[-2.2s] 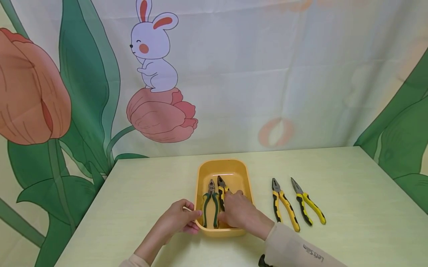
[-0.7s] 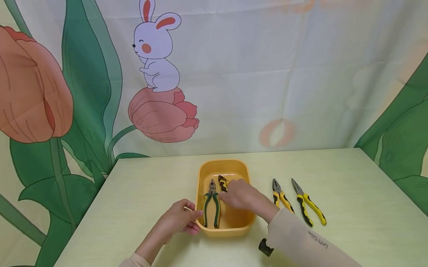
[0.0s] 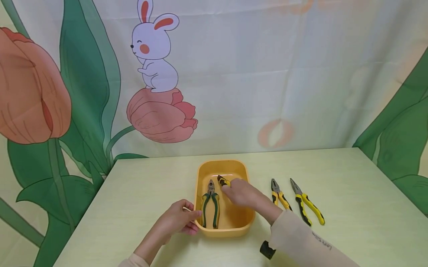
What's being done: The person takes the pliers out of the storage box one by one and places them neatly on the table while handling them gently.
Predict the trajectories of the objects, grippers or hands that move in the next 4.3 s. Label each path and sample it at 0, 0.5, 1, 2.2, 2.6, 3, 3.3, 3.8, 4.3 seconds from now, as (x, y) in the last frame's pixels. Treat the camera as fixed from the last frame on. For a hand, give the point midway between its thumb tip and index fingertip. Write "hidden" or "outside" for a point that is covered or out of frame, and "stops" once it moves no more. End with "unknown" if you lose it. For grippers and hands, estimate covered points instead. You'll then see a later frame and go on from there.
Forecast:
yellow and black combination pliers: (233, 194) (233, 192) (233, 189) (234, 181) (236, 179) (238, 177) (239, 176) (246, 175) (253, 175)
right hand: (223, 186) (222, 185) (223, 184) (227, 179) (230, 179) (231, 178) (231, 176) (239, 176) (244, 167)

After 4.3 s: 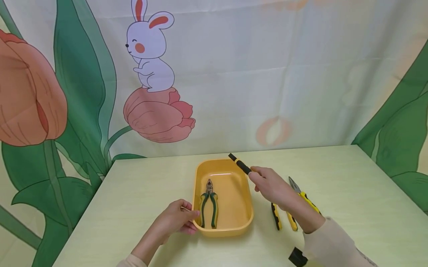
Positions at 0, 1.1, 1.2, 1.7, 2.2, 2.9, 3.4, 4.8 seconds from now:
yellow and black combination pliers: (251, 174) (263, 170) (265, 171) (274, 171) (285, 174) (299, 176) (307, 178) (331, 191)
right hand: (242, 167) (255, 165) (257, 164) (264, 166) (273, 167) (285, 170) (293, 172) (313, 183)

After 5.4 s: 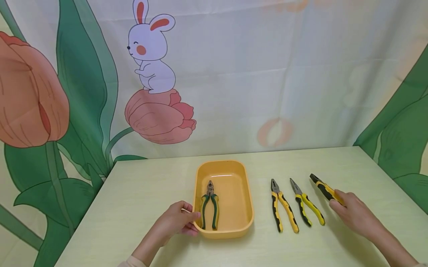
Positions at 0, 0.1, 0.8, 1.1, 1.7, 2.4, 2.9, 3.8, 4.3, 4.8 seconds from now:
right hand: (316, 187) (316, 187) (315, 188) (315, 189) (313, 190) (314, 190) (314, 195) (312, 194) (313, 196) (312, 199)

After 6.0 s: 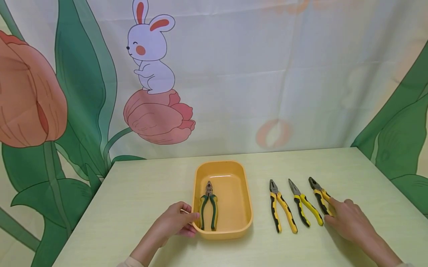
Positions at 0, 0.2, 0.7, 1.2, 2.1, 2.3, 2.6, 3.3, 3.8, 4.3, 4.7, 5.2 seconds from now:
right hand: (311, 201) (310, 201) (310, 201) (309, 200) (310, 196) (308, 193) (301, 190) (277, 187) (255, 186) (240, 187) (228, 187) (220, 191)

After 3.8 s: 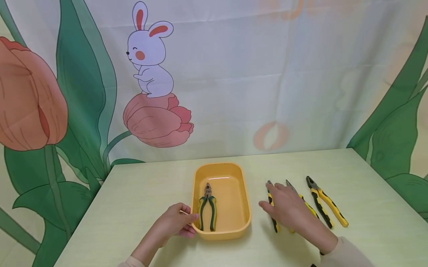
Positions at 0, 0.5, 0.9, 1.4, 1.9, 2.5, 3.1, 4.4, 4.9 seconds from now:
right hand: (253, 187) (238, 187) (227, 188) (218, 192) (211, 198) (204, 202) (202, 205) (205, 209) (208, 209)

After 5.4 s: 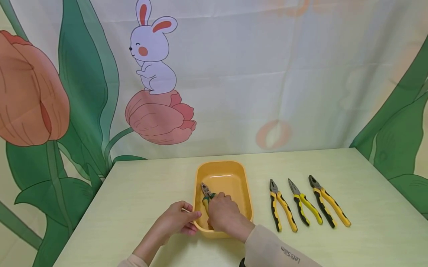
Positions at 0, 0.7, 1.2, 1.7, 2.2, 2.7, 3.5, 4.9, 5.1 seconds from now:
green-handled pliers: (213, 205) (215, 204) (216, 203) (217, 203) (218, 202) (219, 200) stops
right hand: (210, 207) (210, 203) (210, 199) (209, 199) (209, 200) (209, 198) (208, 193) stops

